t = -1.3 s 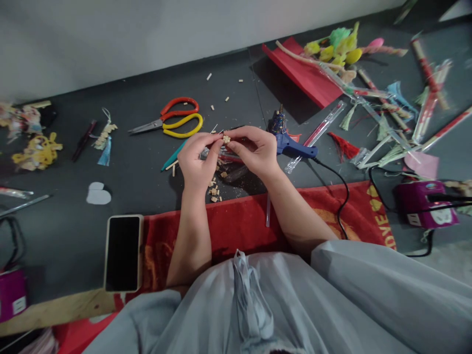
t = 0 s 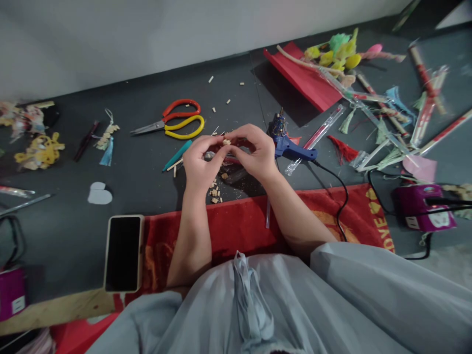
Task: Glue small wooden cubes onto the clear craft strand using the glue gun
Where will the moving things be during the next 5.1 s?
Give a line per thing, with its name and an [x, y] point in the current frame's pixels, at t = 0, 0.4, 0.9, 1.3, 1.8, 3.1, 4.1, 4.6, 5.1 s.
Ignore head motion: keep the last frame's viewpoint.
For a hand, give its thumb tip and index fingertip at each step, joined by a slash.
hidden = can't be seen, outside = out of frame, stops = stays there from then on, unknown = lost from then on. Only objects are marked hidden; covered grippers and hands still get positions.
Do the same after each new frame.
small wooden cube cluster: [226, 143] [223, 139] [223, 142] [222, 142] [224, 141] [224, 142] [217, 164] [227, 143] [225, 147]
left hand: [232, 147]/[226, 141] [218, 139]/[226, 139] [218, 135]/[226, 148] [216, 131]/[226, 149] [230, 143]/[224, 141] [227, 142]/[224, 141] [183, 133]/[191, 132] [163, 127]/[182, 156] [142, 141]/[155, 145]
right hand: [226, 146]/[225, 140] [226, 145]/[227, 135] [225, 146]/[226, 139] [228, 144]/[224, 142] [234, 136]/[234, 138] [225, 145]/[222, 140] [216, 169]/[214, 163] [224, 146]/[223, 140] [223, 152]/[225, 147]

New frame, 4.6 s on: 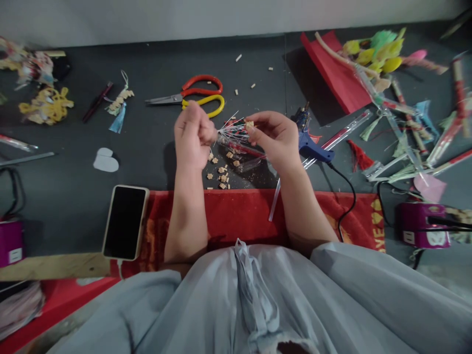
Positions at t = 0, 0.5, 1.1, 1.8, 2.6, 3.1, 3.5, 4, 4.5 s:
small wooden cube cluster: [249, 126] [247, 130] [234, 183] [238, 186] stops
left hand: [190, 93]/[201, 131] [159, 109]/[171, 116] [178, 113]/[178, 109] [179, 118]/[174, 113] [179, 117]/[172, 112] [176, 109]/[176, 112] [180, 113]/[176, 113] [185, 120]/[178, 113] [184, 121]/[178, 114]
right hand: [246, 129]/[244, 123] [244, 134]/[245, 130] [240, 180]/[229, 182] [247, 153]/[232, 157] [243, 136]/[246, 149] [244, 151]/[242, 150] [246, 151]/[245, 150] [242, 143]/[245, 145] [242, 144]/[246, 147]

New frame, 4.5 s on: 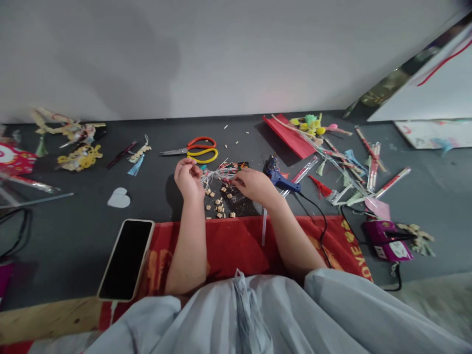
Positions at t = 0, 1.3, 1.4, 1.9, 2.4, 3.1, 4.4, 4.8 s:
tiny wooden piece: [247, 133] hidden hidden hidden hidden [213, 161] stops
left hand: [193, 166]/[189, 162] [191, 166]/[188, 162] [191, 165]/[187, 161] [184, 168]/[179, 165] [184, 164]/[182, 164] [187, 161]/[185, 164] [200, 155]/[203, 157] [219, 163]/[219, 155]
right hand: [234, 181]/[237, 183] [252, 136]/[252, 134] [252, 141]/[251, 141] [244, 188]/[232, 191] [252, 182]/[238, 180] [243, 183]/[227, 179] [232, 181]/[226, 176] [226, 169]/[226, 161]

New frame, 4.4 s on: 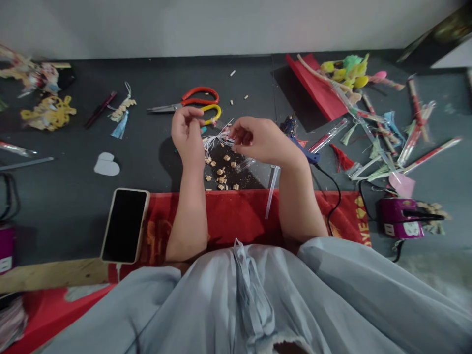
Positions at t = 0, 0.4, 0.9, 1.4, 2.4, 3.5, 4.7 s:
blue hot glue gun: [294, 140] [294, 140] [294, 140] [294, 140] [294, 140] [291, 143] [359, 120]
thin white craft strand: [224, 136] [227, 124] [227, 122] [229, 123] [233, 126] [229, 121] [230, 121]
left hand: [195, 111]/[199, 114] [220, 123]/[220, 110] [230, 125]/[229, 125] [227, 124]/[227, 125] [236, 131]/[233, 132] [230, 127]/[229, 131] [232, 123]/[230, 127]
right hand: [236, 148]/[229, 141] [229, 131]/[230, 119] [235, 126]/[227, 119] [234, 127]/[224, 126] [234, 133]/[232, 133] [296, 152]/[300, 137] [343, 145]/[325, 138]

